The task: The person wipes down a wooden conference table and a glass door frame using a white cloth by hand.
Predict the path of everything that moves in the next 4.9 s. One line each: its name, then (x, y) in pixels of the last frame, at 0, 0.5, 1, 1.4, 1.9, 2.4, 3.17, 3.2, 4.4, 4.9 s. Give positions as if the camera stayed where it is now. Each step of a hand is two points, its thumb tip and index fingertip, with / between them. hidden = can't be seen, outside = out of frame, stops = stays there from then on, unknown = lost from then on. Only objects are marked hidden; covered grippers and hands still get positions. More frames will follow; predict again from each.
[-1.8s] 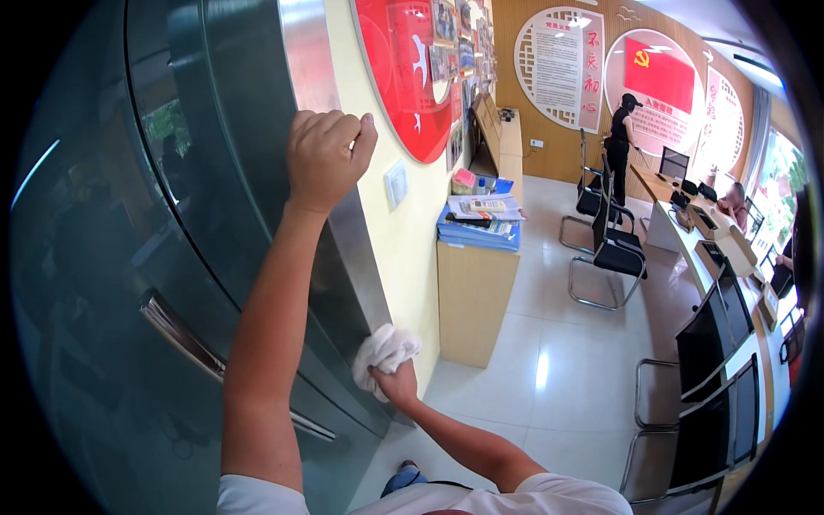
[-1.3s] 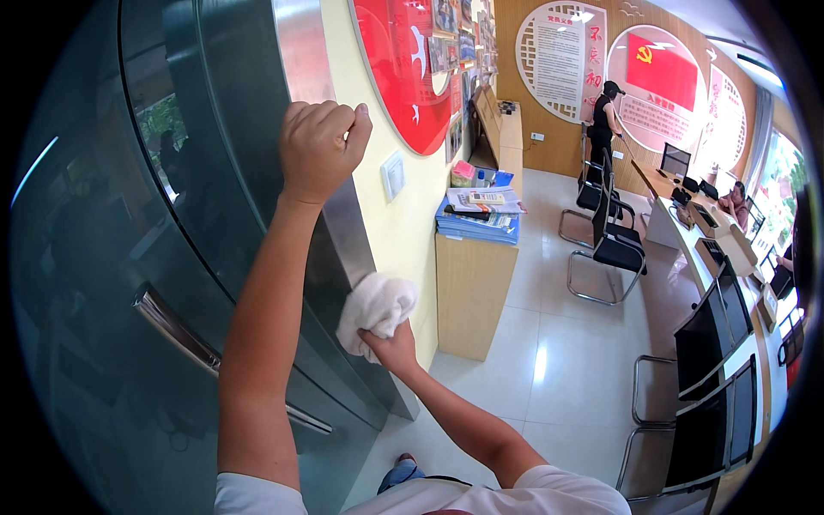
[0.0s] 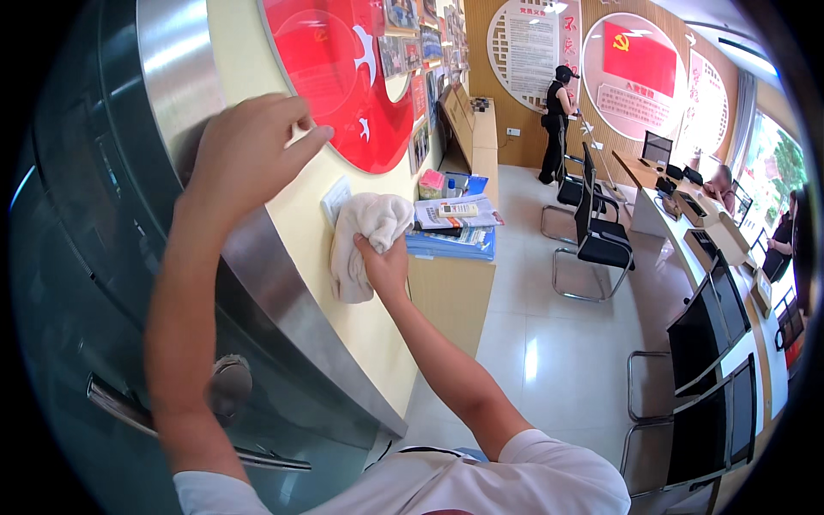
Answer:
white cloth: (368, 238) (361, 243) (361, 246) (367, 246) (368, 249) (370, 240) (371, 254) (369, 255) (367, 343) (345, 331)
left hand: (319, 133)/(294, 137) (276, 185)/(257, 169) (296, 186)/(271, 178) (315, 248)/(298, 252) (317, 244)/(302, 250) (320, 243)/(304, 253) (321, 242)/(304, 254) (321, 242)/(304, 254) (307, 261)/(306, 263) (321, 278)/(316, 283)
right hand: (357, 238)/(382, 218) (348, 249)/(370, 228) (351, 251)/(371, 232) (360, 249)/(373, 231) (355, 260)/(368, 245) (354, 256)/(370, 237) (349, 271)/(362, 250) (346, 276)/(359, 253) (355, 365)/(363, 341) (330, 353)/(337, 332)

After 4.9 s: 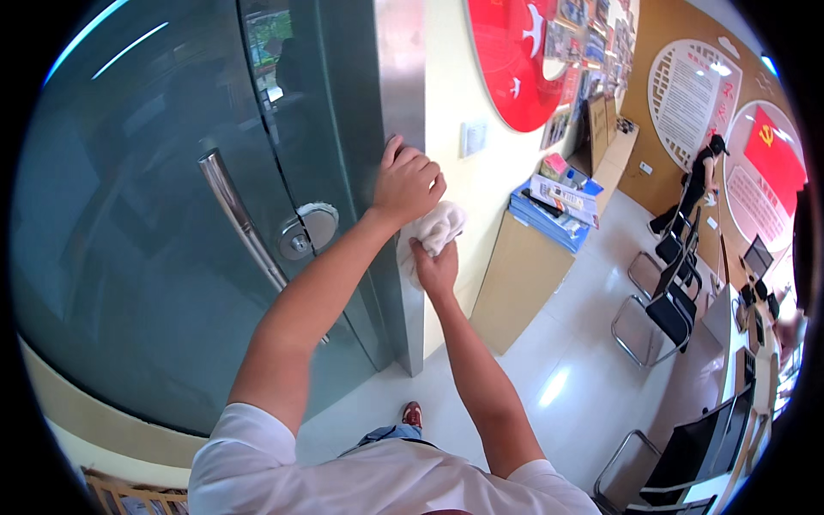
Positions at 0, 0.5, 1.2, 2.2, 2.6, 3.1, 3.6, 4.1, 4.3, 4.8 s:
white cloth: (434, 233) (446, 244) (443, 236) (555, 370) (619, 474) hidden hidden hidden hidden hidden
left hand: (440, 176)/(433, 179) (456, 218)/(448, 219) (453, 246)/(450, 246) (528, 287)/(528, 285) (622, 406)/(624, 403) (653, 486)/(655, 486) unknown
right hand: (413, 243)/(426, 231) (426, 245)/(440, 234) (430, 251)/(439, 243) (553, 368)/(565, 370) (618, 472)/(624, 480) unknown

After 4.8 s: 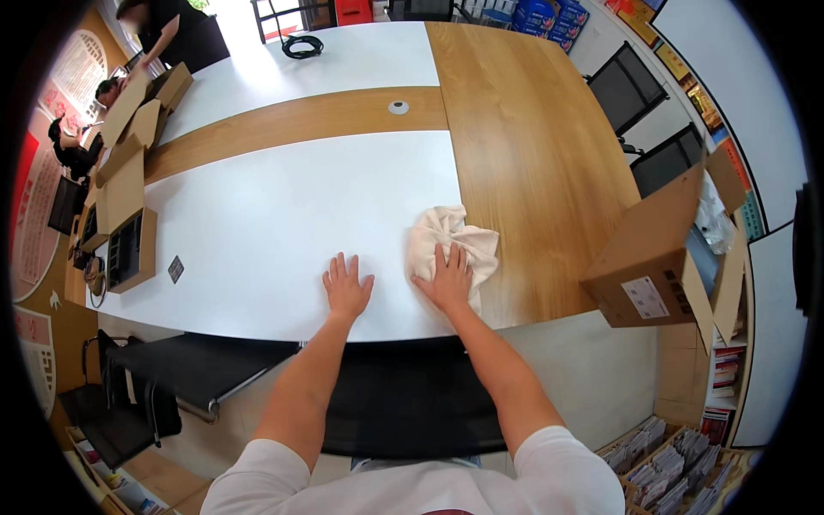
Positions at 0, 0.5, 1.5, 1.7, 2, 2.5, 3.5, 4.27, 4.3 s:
white cloth: (451, 251) (433, 260) (417, 235) (436, 263) (446, 208) (459, 209) (378, 248) (366, 243) (365, 246)
right hand: (414, 279)/(439, 244) (421, 301)/(428, 265) (403, 273)/(413, 241) (433, 300)/(437, 267) (413, 226)/(433, 201) (436, 231)/(455, 204) (384, 288)/(388, 253) (373, 277)/(380, 245) (379, 278)/(386, 247)

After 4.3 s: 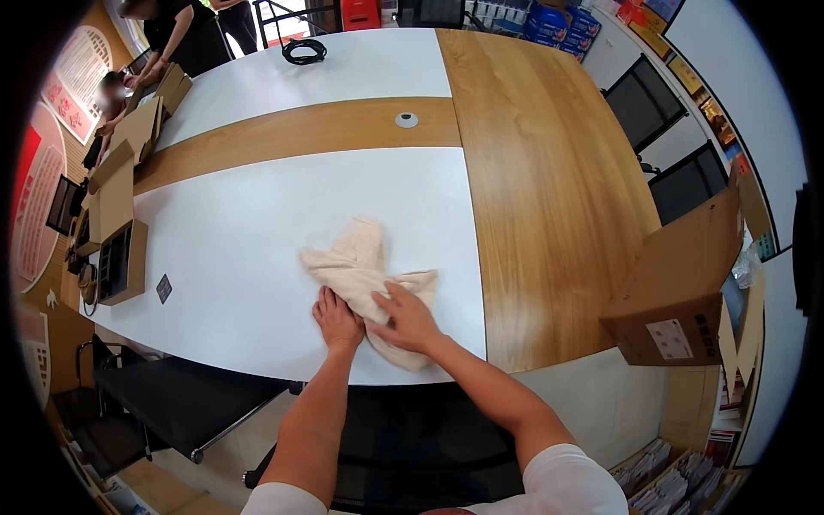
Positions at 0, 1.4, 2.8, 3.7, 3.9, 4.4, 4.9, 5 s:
white cloth: (367, 281) (325, 264) (392, 293) (350, 251) (384, 284) (374, 244) (395, 320) (403, 339)
left hand: (354, 305)/(339, 285) (332, 267)/(315, 247) (397, 319)/(378, 271) (361, 291)/(364, 263) (410, 351)/(412, 324) (405, 270)/(378, 226) (418, 351)/(416, 311) (421, 377)/(426, 336)
right hand: (382, 316)/(390, 282) (461, 292)/(482, 273) stops

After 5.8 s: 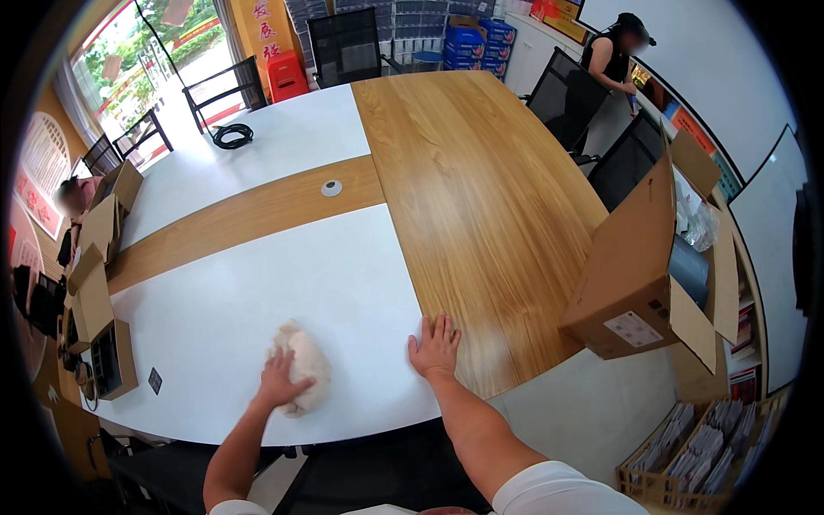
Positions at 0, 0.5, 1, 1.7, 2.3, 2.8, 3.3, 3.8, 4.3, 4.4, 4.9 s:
white cloth: (297, 368) (375, 344) (305, 317) (379, 353) (290, 334) (297, 348) (390, 352) (260, 342) (331, 349) (367, 356) (385, 353)
left hand: (313, 384)/(289, 352) (396, 359)/(373, 328) (319, 319)/(294, 304) (399, 370)/(378, 341) (299, 338)/(275, 326) (308, 353)/(282, 341) (407, 370)/(388, 343) (273, 347)/(250, 339) (351, 362)/(322, 343) (387, 371)/(363, 347) (400, 371)/(379, 344)

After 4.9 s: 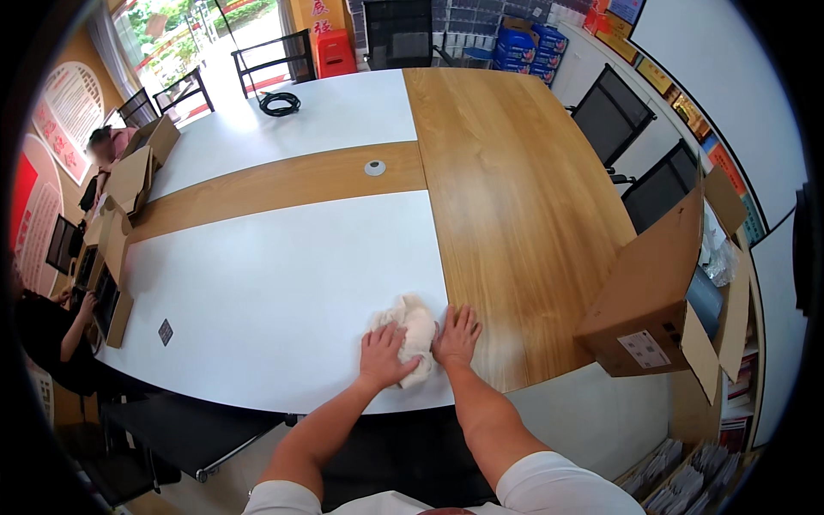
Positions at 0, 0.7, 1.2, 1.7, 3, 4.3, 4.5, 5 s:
white cloth: (404, 336) (401, 332) (395, 344) (412, 398) (406, 409) (370, 472) (366, 461) (403, 483)
left hand: (416, 356)/(401, 327) (404, 318)/(387, 318) (402, 329)/(397, 329) (394, 364)/(382, 359) (373, 361)/(363, 354) (330, 496)/(348, 468) (320, 492)/(322, 464) (344, 482)/(347, 465)
right hand: (438, 328)/(453, 306) (417, 313)/(428, 309) (407, 323)/(409, 305) (413, 385)/(412, 341) (406, 391)/(392, 389) (367, 507)/(346, 452) (368, 484)/(347, 432) (445, 502)/(405, 475)

